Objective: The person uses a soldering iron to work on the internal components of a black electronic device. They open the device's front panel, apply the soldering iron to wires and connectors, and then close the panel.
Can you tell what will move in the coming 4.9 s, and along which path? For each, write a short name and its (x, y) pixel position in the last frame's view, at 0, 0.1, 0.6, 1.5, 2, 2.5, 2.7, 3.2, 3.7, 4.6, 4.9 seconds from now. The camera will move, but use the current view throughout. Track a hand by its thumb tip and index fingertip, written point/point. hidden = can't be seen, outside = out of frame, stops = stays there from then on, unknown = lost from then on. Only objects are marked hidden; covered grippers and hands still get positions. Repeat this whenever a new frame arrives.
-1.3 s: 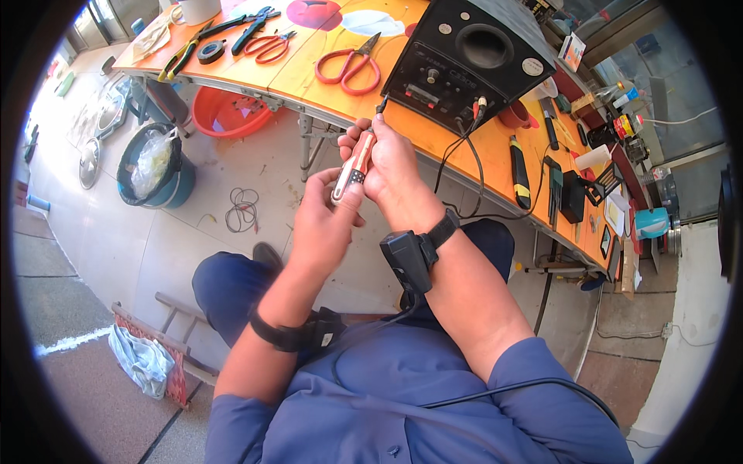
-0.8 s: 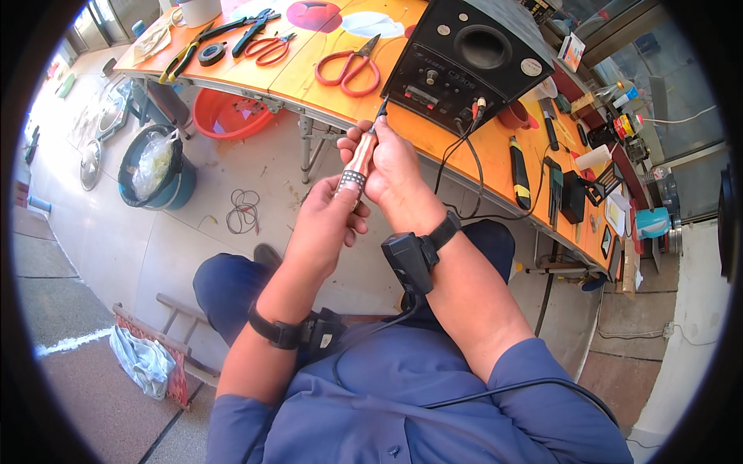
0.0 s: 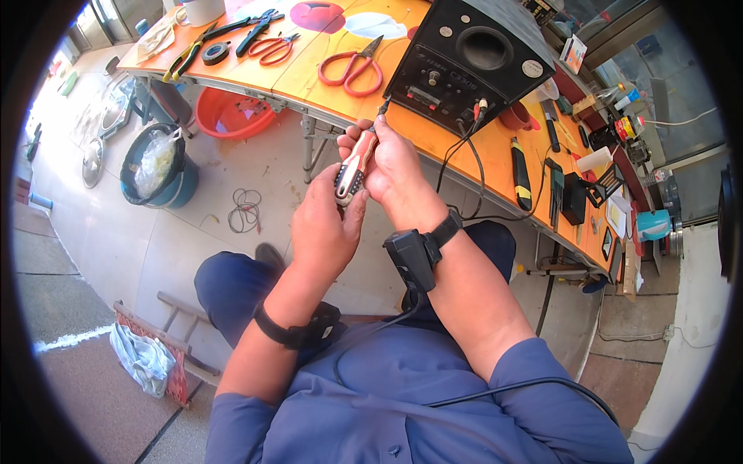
screwdriver with stars-and-stripes handle: (362, 155) (367, 157) (364, 155) (364, 153) (341, 151) (240, 142) (240, 143) (248, 142) (249, 143) (241, 144) (261, 166)
left hand: (363, 188)/(338, 167) (357, 186)/(355, 182) (361, 187)/(350, 177) (367, 183)/(346, 164) (328, 183)/(323, 172) (225, 181)/(245, 173) (221, 184)/(246, 172) (226, 185)/(255, 172) (230, 185)/(256, 173) (221, 184)/(247, 171) (243, 210)/(265, 195)
right hand: (383, 117)/(361, 124) (386, 115)/(362, 123) (386, 116)/(364, 123) (385, 114)/(360, 118) (368, 112)/(342, 121) (298, 31)/(300, 29) (297, 29)/(295, 27) (290, 32)/(290, 31) (292, 22)/(292, 21) (259, 33)/(268, 32) (310, 138)/(307, 147)

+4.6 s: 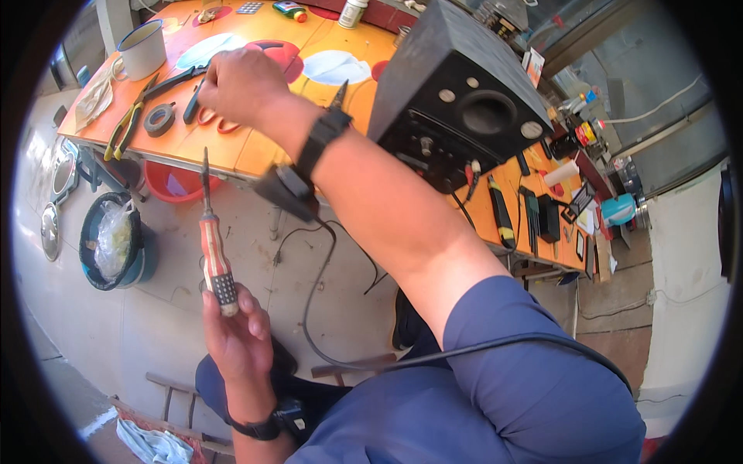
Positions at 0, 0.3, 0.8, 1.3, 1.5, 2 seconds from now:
screwdriver with stars-and-stripes handle: (211, 238) (246, 271) (395, 327) (410, 325) (410, 323) (410, 318)
left hand: (201, 291)/(225, 269) (241, 326)/(256, 299) (377, 365)/(373, 348) (394, 361)/(389, 344) (393, 360)/(391, 348) (390, 352)/(401, 349)
right hand: (209, 91)/(219, 87) (299, 236)/(293, 242) (448, 246)/(433, 248) (465, 245)/(450, 248) (461, 243)/(449, 247) (450, 240)/(439, 243)

